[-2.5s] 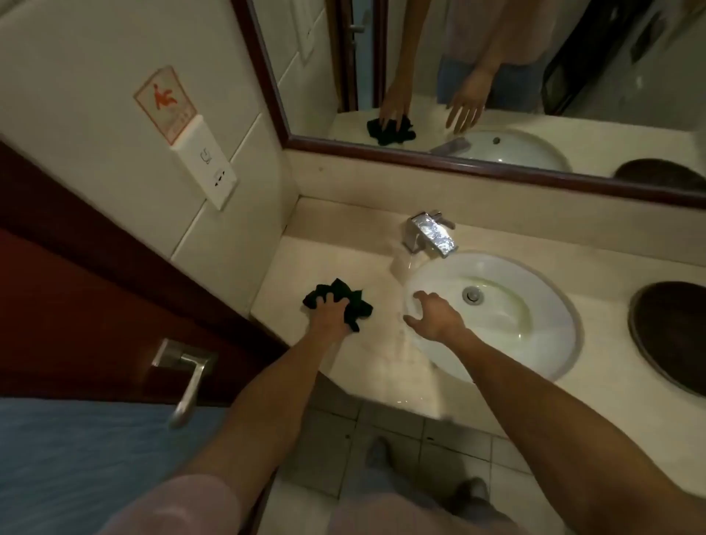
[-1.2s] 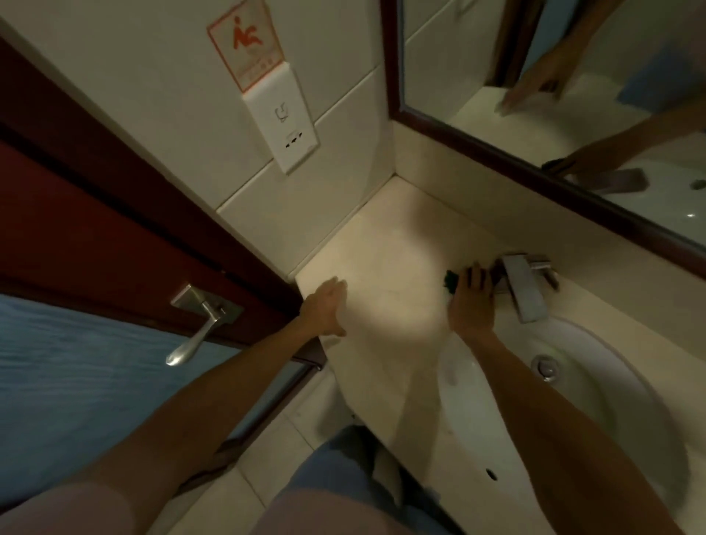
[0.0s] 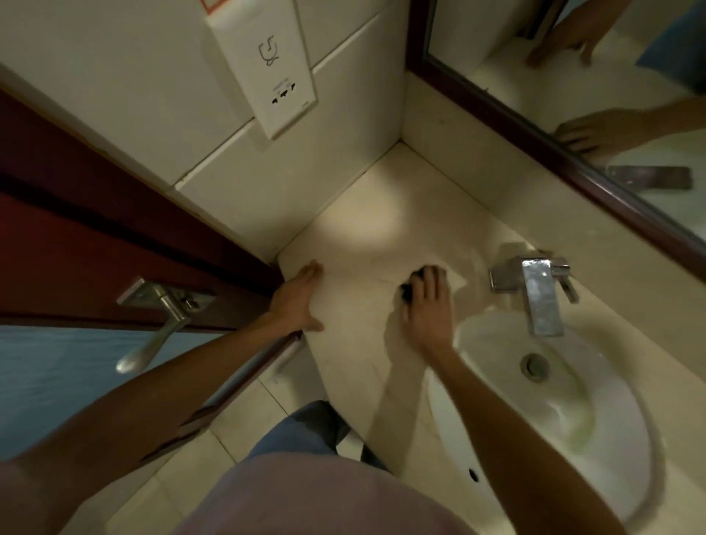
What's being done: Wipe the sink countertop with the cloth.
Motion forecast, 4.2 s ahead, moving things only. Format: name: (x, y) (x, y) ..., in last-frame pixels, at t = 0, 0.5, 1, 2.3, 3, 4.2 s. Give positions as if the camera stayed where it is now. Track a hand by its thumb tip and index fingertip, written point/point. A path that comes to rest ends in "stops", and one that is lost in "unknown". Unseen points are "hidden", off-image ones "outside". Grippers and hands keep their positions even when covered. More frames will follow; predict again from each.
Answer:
dark green cloth: (417, 287) (408, 353) (416, 339) outside outside (647, 368)
left hand: (326, 331)/(316, 264) (353, 383)/(351, 308) (347, 390)/(352, 313) (465, 522)/(484, 496) outside/(534, 534) (467, 351)/(449, 322)
right hand: (408, 301)/(417, 286) (412, 374)/(403, 353) (416, 350)/(410, 326) outside outside (632, 386)/(651, 363)

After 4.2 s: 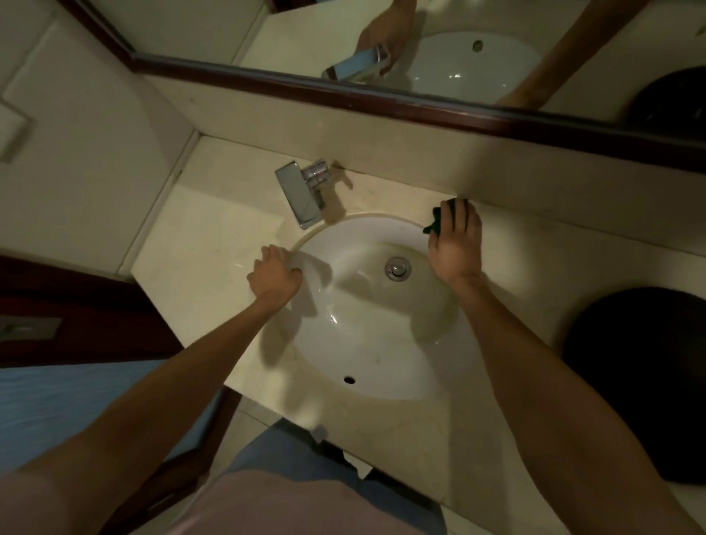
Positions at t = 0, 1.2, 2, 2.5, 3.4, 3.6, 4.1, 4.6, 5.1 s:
dark green cloth: (443, 216) (347, 198) (371, 194) (336, 240) (246, 281) (262, 334) (395, 424) outside (509, 363)
left hand: (295, 273)/(275, 256) (287, 271)/(271, 248) (286, 282)/(273, 247) (264, 277)/(260, 246) (210, 352)/(200, 315) (219, 355)/(211, 316) (364, 403)/(376, 364) (452, 413)/(458, 392) (457, 367)/(465, 358)
right hand: (437, 237)/(448, 211) (343, 213)/(343, 183) (348, 197)/(343, 172) (327, 248)/(319, 237) (226, 301)/(210, 283) (246, 361)/(229, 345) (390, 446)/(377, 422) (615, 522)/outside (482, 382)/(519, 354)

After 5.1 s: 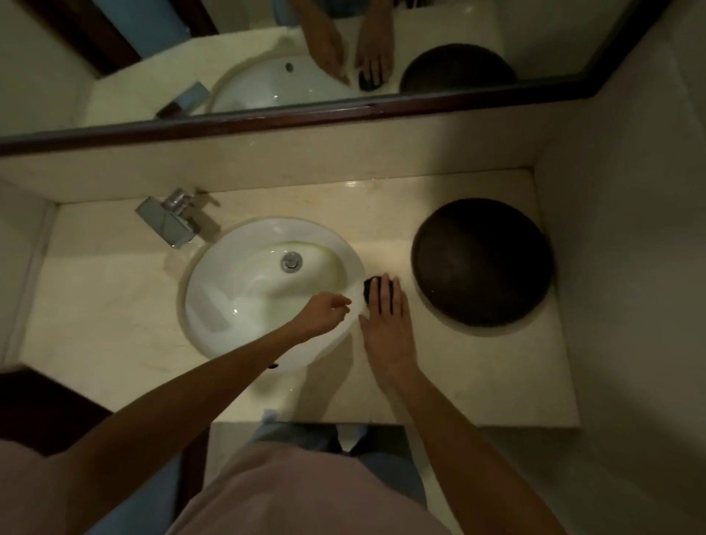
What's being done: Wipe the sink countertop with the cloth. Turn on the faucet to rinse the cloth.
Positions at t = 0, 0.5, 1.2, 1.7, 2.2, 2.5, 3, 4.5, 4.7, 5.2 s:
dark green cloth: (377, 291) (418, 184) (394, 185) (292, 192) (216, 234) (253, 258) (232, 272) (187, 256) (204, 261) (215, 258)
left hand: (342, 310)/(350, 304) (357, 280)/(367, 271) (265, 242)/(258, 209) (228, 266)/(220, 238) (118, 248)/(103, 227) (179, 207)/(187, 185) (181, 202)/(178, 203) (187, 253)/(195, 243) (181, 257)/(189, 250) (193, 255)/(192, 253)
right hand: (365, 314)/(381, 282) (406, 211)/(422, 195) (391, 203)/(400, 183) (298, 204)/(296, 189) (223, 242)/(210, 231) (246, 245)/(253, 231) (234, 256)/(232, 264) (224, 251)/(224, 269) (219, 242)/(206, 256) (219, 248)/(221, 254)

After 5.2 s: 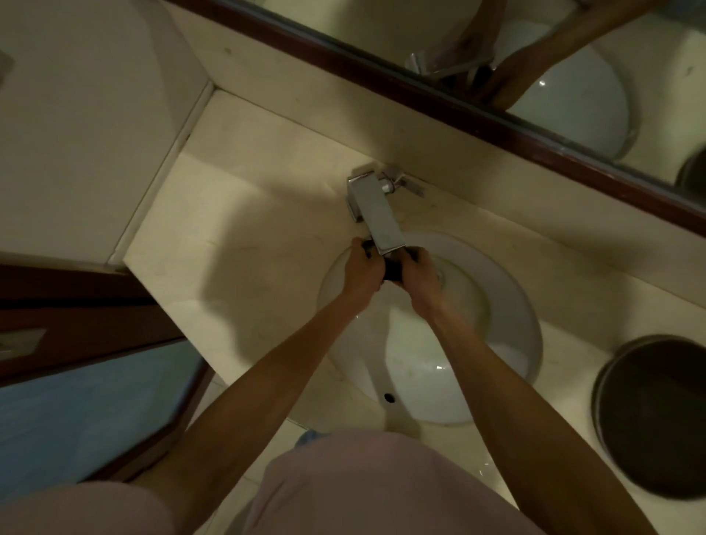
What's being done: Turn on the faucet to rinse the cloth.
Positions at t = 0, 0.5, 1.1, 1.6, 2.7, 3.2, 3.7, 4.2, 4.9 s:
dark green cloth: (392, 265) (398, 273) (393, 276) (396, 281) (380, 280) (403, 274) (497, 341) (484, 344) (454, 326)
left hand: (374, 254)/(374, 251) (390, 252)/(394, 270) (379, 276)/(377, 268) (387, 256)/(394, 261) (412, 214)/(415, 204) (420, 209)/(406, 199) (527, 359)/(518, 315) (497, 330)/(491, 308) (465, 305)/(464, 297)
right hand: (398, 254)/(391, 256) (410, 248)/(395, 260) (397, 257)/(387, 266) (399, 256)/(389, 267) (388, 246)/(367, 247) (414, 273)/(398, 267) (504, 300)/(479, 312) (481, 311)/(469, 313) (469, 297)/(448, 304)

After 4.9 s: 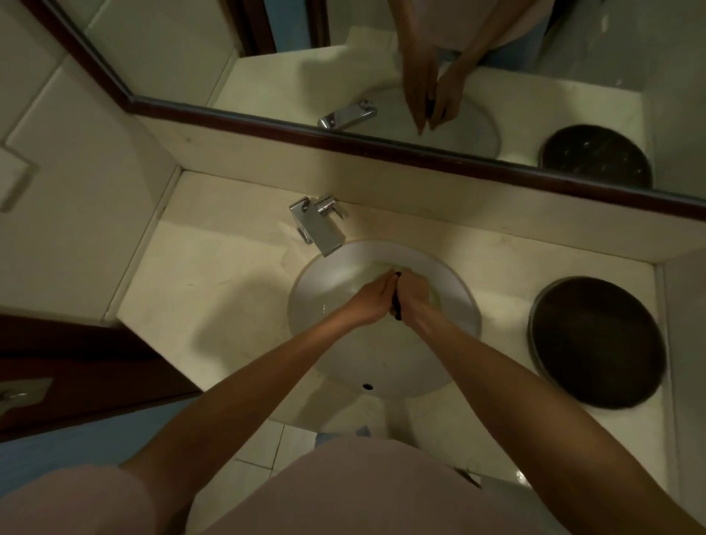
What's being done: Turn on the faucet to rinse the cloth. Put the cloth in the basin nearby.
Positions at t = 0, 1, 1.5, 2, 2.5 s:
dark green cloth: (396, 299) (559, 335) (677, 334) (601, 339) (625, 332)
left hand: (394, 275)/(398, 275) (554, 334)/(532, 323) (630, 339)/(632, 323) (568, 375)/(568, 354) (592, 350)/(590, 346)
right hand: (403, 275)/(389, 284) (628, 321)/(623, 323) outside (611, 384)/(621, 362) (645, 350)/(650, 330)

